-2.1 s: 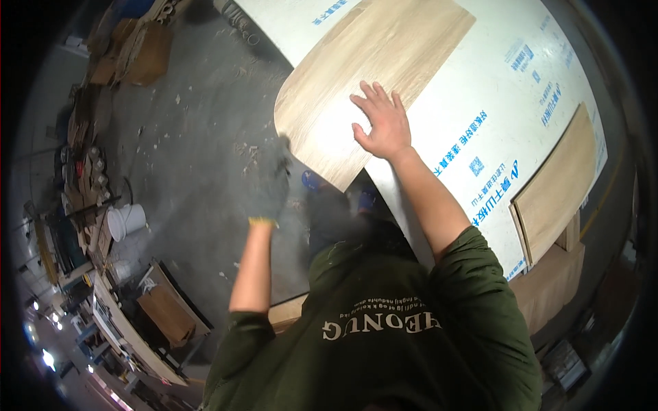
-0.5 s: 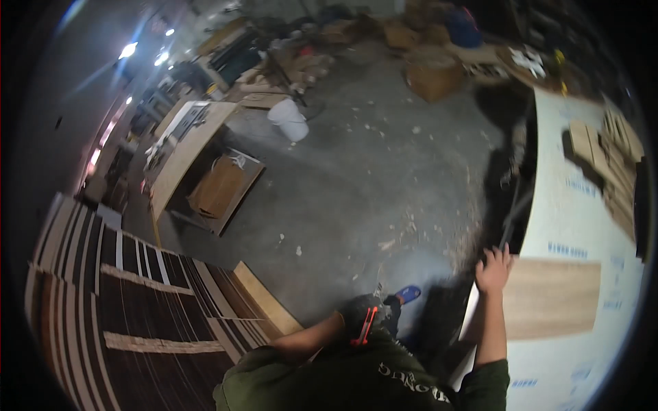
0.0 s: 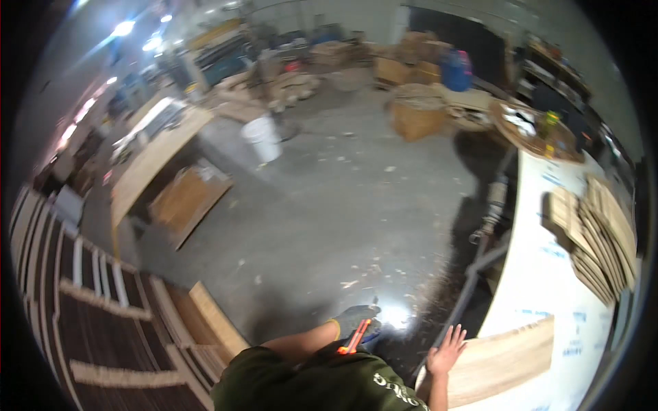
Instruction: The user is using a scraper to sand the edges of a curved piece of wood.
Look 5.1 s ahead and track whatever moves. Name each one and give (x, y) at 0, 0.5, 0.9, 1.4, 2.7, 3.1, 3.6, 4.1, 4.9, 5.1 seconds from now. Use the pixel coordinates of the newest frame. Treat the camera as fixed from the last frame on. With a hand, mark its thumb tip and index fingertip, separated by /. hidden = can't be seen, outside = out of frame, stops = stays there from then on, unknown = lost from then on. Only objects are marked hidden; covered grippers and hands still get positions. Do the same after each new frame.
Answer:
wooden panel with rounded corner: (493, 365) (488, 363) (489, 360) (562, 399) (471, 361) (489, 376) (479, 370) (479, 368) (475, 372) (474, 373)
orange utility knife: (358, 335) (384, 329) (405, 323) (433, 314) (383, 344) (378, 368) (372, 366) (391, 375) (383, 372) (385, 371)
left hand: (374, 311)/(377, 315) (434, 320)/(443, 318) (430, 349)/(434, 350) (459, 319)/(465, 320) (412, 354)/(417, 352) (405, 368)/(402, 368) (371, 373)/(375, 363) (386, 380)/(399, 365) (377, 375)/(390, 361) (380, 372)/(393, 361)
right hand: (435, 348)/(457, 328) (410, 351)/(441, 343) (408, 374)/(442, 367) unknown

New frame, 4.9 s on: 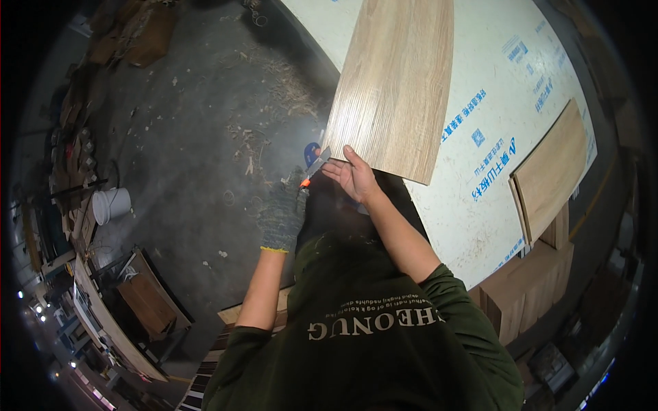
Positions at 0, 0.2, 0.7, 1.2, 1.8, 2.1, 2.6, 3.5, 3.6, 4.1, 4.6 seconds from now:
wooden panel with rounded corner: (396, 82) (397, 84) (394, 83) (395, 83) (384, 102) (381, 107) (378, 104) (408, 132) (398, 126) (389, 122) (390, 122)
orange utility knife: (305, 184) (305, 180) (309, 153) (320, 104) (315, 124) (312, 131) (304, 83) (329, 126) (314, 123) (308, 121) (292, 85)
left hand: (305, 192)/(296, 168) (302, 187)/(296, 165) (305, 158)/(302, 139) (316, 109)/(313, 96) (314, 129)/(311, 110) (313, 139)/(307, 120) (305, 86)/(296, 77) (324, 134)/(316, 118) (315, 132)/(306, 116) (306, 128)/(296, 110) (292, 90)/(283, 84)
right hand: (346, 144)/(323, 148) (346, 145)/(324, 148) (344, 149)/(323, 150) (342, 151)/(326, 145) (352, 217)/(346, 220) (370, 219)/(356, 221) (370, 218)/(365, 227) (431, 119)/(458, 110) (415, 104)/(446, 95) (408, 98)/(437, 87) (410, 100)/(437, 89)

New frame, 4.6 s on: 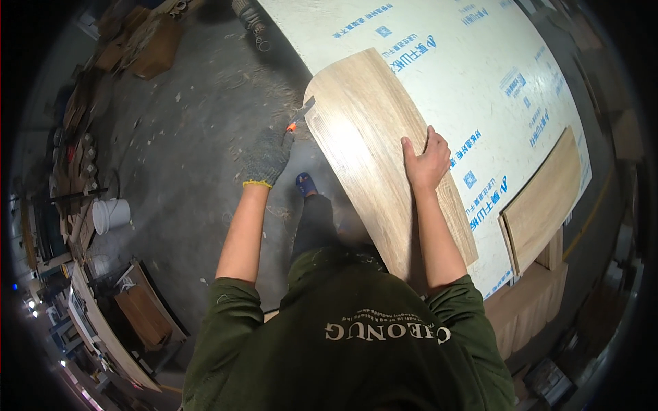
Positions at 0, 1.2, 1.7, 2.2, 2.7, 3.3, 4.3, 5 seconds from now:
wooden panel with rounded corner: (386, 159) (348, 130) (343, 123) (340, 122) (342, 117) (341, 117) (376, 146) (376, 147)
orange utility knife: (292, 126) (255, 144) (248, 144) (245, 121) (253, 91) (256, 48) (252, 147) (255, 107)
left hand: (291, 132)/(283, 124) (252, 153)/(247, 138) (245, 153)/(240, 136) (240, 127)/(241, 110) (245, 95)/(252, 83) (251, 58)/(251, 50) (267, 144)/(268, 139) (280, 103)/(281, 102)
right hand: (405, 141)/(432, 129) (340, 88)/(352, 74) (331, 81)/(335, 68) (331, 82)/(333, 68) (334, 82)/(337, 68) (331, 80)/(334, 67) (362, 104)/(365, 103) (360, 103)/(363, 101)

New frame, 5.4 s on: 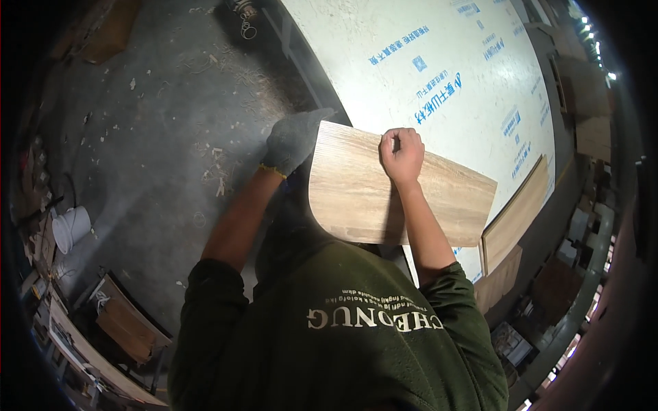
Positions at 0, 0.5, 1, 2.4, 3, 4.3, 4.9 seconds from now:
wooden panel with rounded corner: (396, 190) (396, 191) (395, 192) (396, 171) (381, 153) (383, 151) (385, 149)
orange utility knife: (269, 139) (276, 148) (271, 198) (334, 244) hidden hidden (349, 248)
left hand: (319, 128)/(328, 115) (305, 141)/(316, 124) (291, 194)/(301, 181) (324, 209)/(316, 193) (276, 90)/(284, 72) (301, 103)/(305, 86) (375, 231)/(378, 221)
right hand: (385, 138)/(388, 139) (385, 138)/(388, 139) (386, 137)/(388, 138) (413, 155)/(436, 136) (405, 166)/(428, 142) (422, 233)/(439, 212) (410, 231)/(423, 205)

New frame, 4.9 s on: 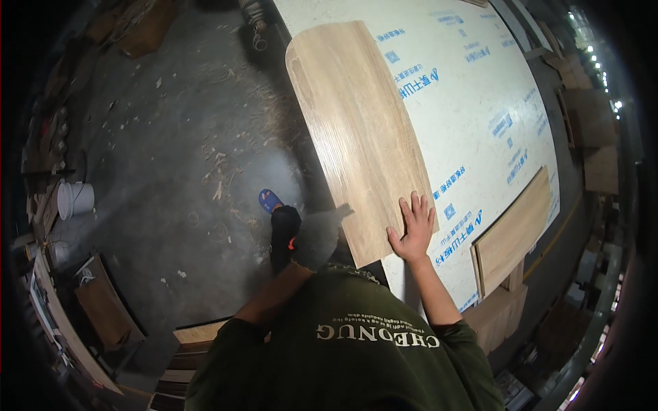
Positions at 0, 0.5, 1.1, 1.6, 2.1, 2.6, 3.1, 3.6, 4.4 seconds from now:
wooden panel with rounded corner: (360, 139) (357, 118) (359, 120) (358, 119) (355, 121) (359, 122) (360, 114) (358, 97) (357, 101)
orange utility knife: (311, 231) (287, 159) (286, 189) (310, 269) (303, 256) (310, 207) (283, 248) (245, 229) hidden
left hand: (342, 215)/(346, 205) (306, 136)/(316, 124) (309, 177)/(312, 163) (341, 262)/(347, 249) (339, 246)/(341, 237) (317, 197)/(318, 191) (296, 225)/(292, 220) (248, 196)/(255, 198) (204, 196)/(208, 199)
right hand: (388, 229)/(401, 199) (384, 189)/(394, 161) (385, 185)/(393, 158) (387, 186)/(394, 160) (387, 186)/(394, 160) (386, 185)/(393, 159) (328, 182)/(336, 146) (298, 81)/(301, 54) (368, 47)/(395, 44)

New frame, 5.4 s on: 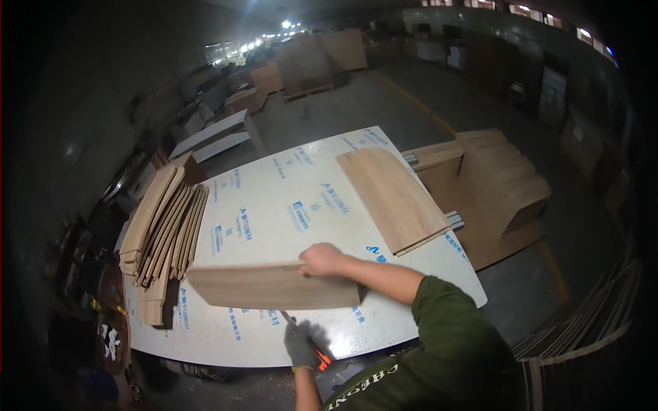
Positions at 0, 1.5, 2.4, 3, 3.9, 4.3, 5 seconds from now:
wooden panel with rounded corner: (272, 287) (377, 199) stops
orange utility knife: (309, 344) (266, 363) (224, 356) (223, 341) (262, 402) outside outside
wooden panel with rounded corner: (147, 211) (147, 211) (139, 221) (185, 186) (293, 291) (280, 322) (251, 364)
left hand: (301, 325)/(295, 323) (259, 349)/(260, 347) (211, 341)/(217, 342) (220, 327)/(222, 329) (259, 395)/(263, 393) outside outside
right hand: (301, 276)/(309, 267) (291, 283)/(286, 278) (149, 240)/(151, 242) (214, 197)/(213, 189) (324, 352)/(322, 346) (306, 384)/(308, 385) (272, 404)/(271, 399)

